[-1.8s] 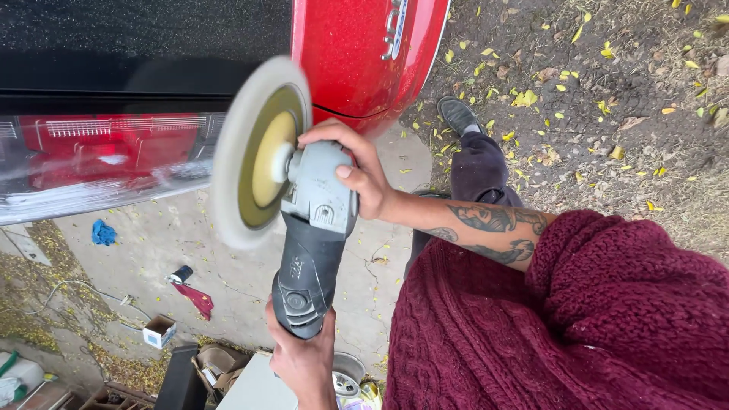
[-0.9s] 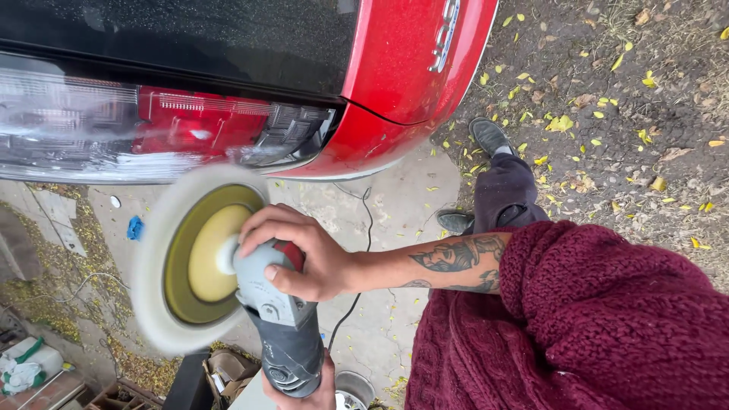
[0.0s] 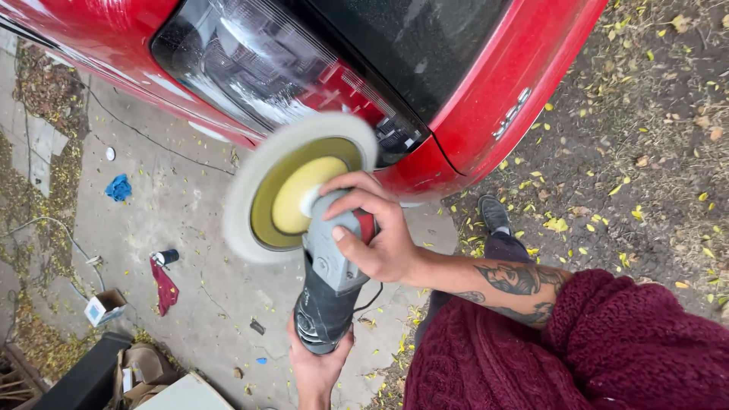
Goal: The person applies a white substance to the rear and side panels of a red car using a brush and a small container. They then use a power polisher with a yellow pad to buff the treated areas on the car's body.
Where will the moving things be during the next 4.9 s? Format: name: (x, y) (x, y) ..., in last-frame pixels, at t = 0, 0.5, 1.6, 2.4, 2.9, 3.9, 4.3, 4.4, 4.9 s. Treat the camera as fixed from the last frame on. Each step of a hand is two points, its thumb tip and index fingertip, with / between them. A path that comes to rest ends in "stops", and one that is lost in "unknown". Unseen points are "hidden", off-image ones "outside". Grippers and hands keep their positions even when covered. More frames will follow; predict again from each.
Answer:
gray and black power polisher with yellow pad: (327, 236) (374, 214) (304, 170) (314, 141) (283, 170) (235, 164) (346, 196) (364, 203) (332, 210)
left hand: (350, 329)/(297, 305) (384, 300)/(340, 275) (384, 273)/(336, 250) (383, 260)/(324, 230) (385, 264)/(337, 236) (353, 286)/(302, 251) (395, 283)/(346, 253) (407, 287)/(361, 259) (400, 294)/(352, 265)
right hand: (338, 231)/(333, 217) (381, 210)/(377, 202) (270, 171)/(257, 152) (297, 111)/(286, 88) (227, 190)/(216, 182) (171, 157)/(169, 143) (330, 198)/(327, 187) (359, 202)/(354, 193) (302, 219)/(295, 208)

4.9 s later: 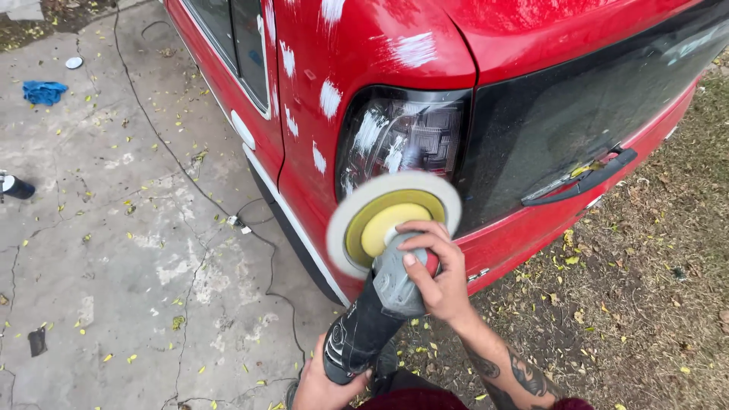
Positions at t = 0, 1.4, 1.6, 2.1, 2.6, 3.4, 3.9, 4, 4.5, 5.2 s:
gray and black power polisher with yellow pad: (391, 271) (374, 224) (362, 220) (381, 304) (386, 314) (331, 229) (367, 295) (364, 287) (342, 225) (360, 249)
left hand: (367, 374)/(341, 326) (358, 353)/(338, 320) (339, 357)/(326, 335) outside/(354, 382) outside/(376, 397) (333, 339)/(301, 313) (379, 395)/(350, 374) (374, 386)/(341, 363) (339, 334)/(301, 309) (358, 358)/(316, 333)
right hand: (410, 258)/(405, 249) (406, 214)/(408, 204) (401, 217)/(403, 210) (390, 289)/(392, 284) (379, 296)/(378, 293) (360, 223)/(360, 213) (381, 279)/(381, 274) (380, 274)/(380, 269) (382, 223)/(383, 215) (396, 243)/(395, 234)

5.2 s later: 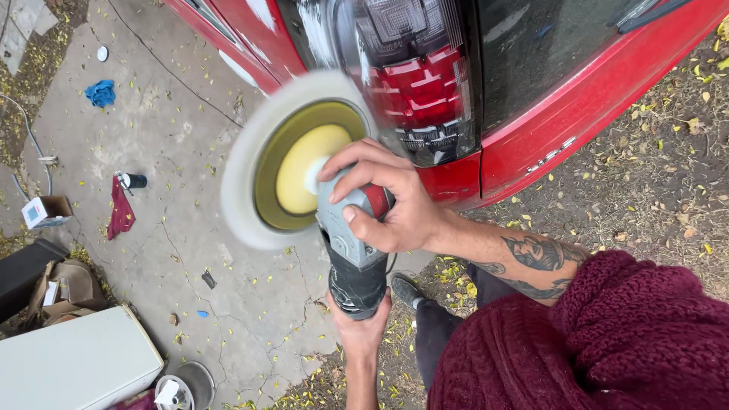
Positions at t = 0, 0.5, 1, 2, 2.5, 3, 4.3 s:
gray and black power polisher with yellow pad: (336, 198) (382, 230) (335, 197) (404, 215) (368, 141) (378, 201) (359, 166)
left hand: (386, 291)/(339, 277) (418, 314)/(379, 297) (383, 292)/(338, 277) (409, 320)/(411, 288) (377, 283)/(397, 233) (380, 302)/(402, 283) (368, 288)/(377, 237)
right hand: (345, 214)/(343, 199) (386, 224)/(385, 215) (350, 205)/(346, 188) (344, 235)/(339, 210) (279, 146)/(275, 115) (293, 205)/(300, 185) (284, 180)/(284, 157)

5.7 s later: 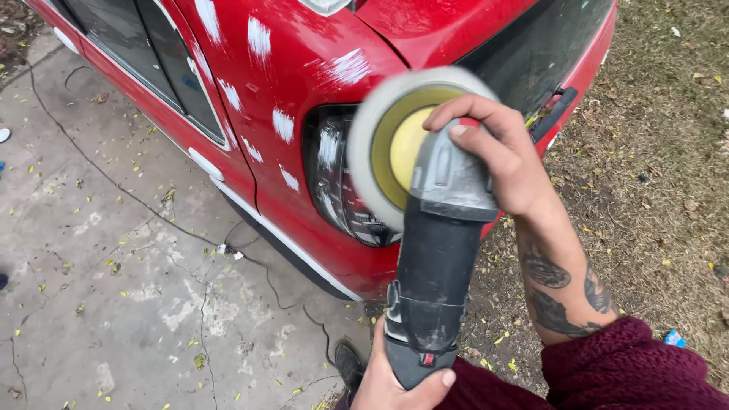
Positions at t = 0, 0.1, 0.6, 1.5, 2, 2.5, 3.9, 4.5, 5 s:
gray and black power polisher with yellow pad: (442, 199) (467, 192) (357, 215) (441, 234) (329, 207) (309, 220) (302, 220) (318, 192) (299, 238)
left hand: (440, 364)/(410, 301) (458, 361)/(423, 297) (421, 382)/(388, 326) (402, 379)/(386, 318) (278, 327)/(304, 282) (253, 321)/(288, 284) (255, 326)/(284, 301) (254, 292)/(287, 251) (254, 332)/(276, 320)
right hand: (457, 130)/(436, 128) (486, 123)/(464, 119) (349, 161)/(328, 156) (451, 213)/(455, 198) (298, 176)/(306, 161) (274, 196)/(284, 182) (260, 185)/(268, 174) (288, 159)/(294, 148) (261, 205)/(270, 195)

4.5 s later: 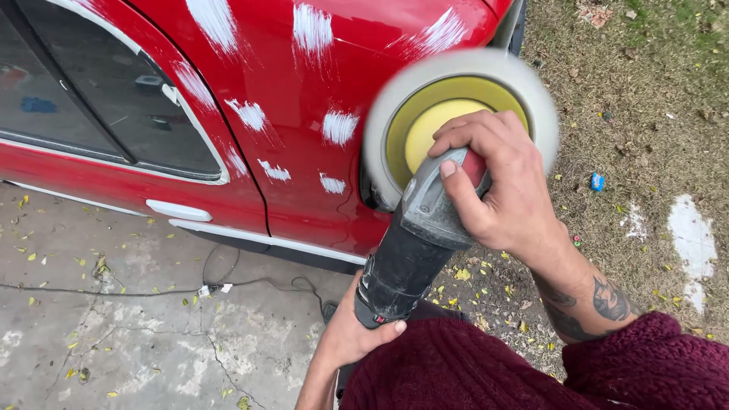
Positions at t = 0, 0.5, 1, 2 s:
gray and black power polisher with yellow pad: (442, 188) (398, 245) (433, 179) (442, 192)
left hand: (402, 324)/(383, 264) (394, 357)/(390, 332) (405, 321)/(390, 264) (408, 324)/(389, 266)
right hand: (445, 168)/(440, 151) (381, 234)/(378, 218) (427, 175)/(422, 156) (446, 181)/(437, 167)

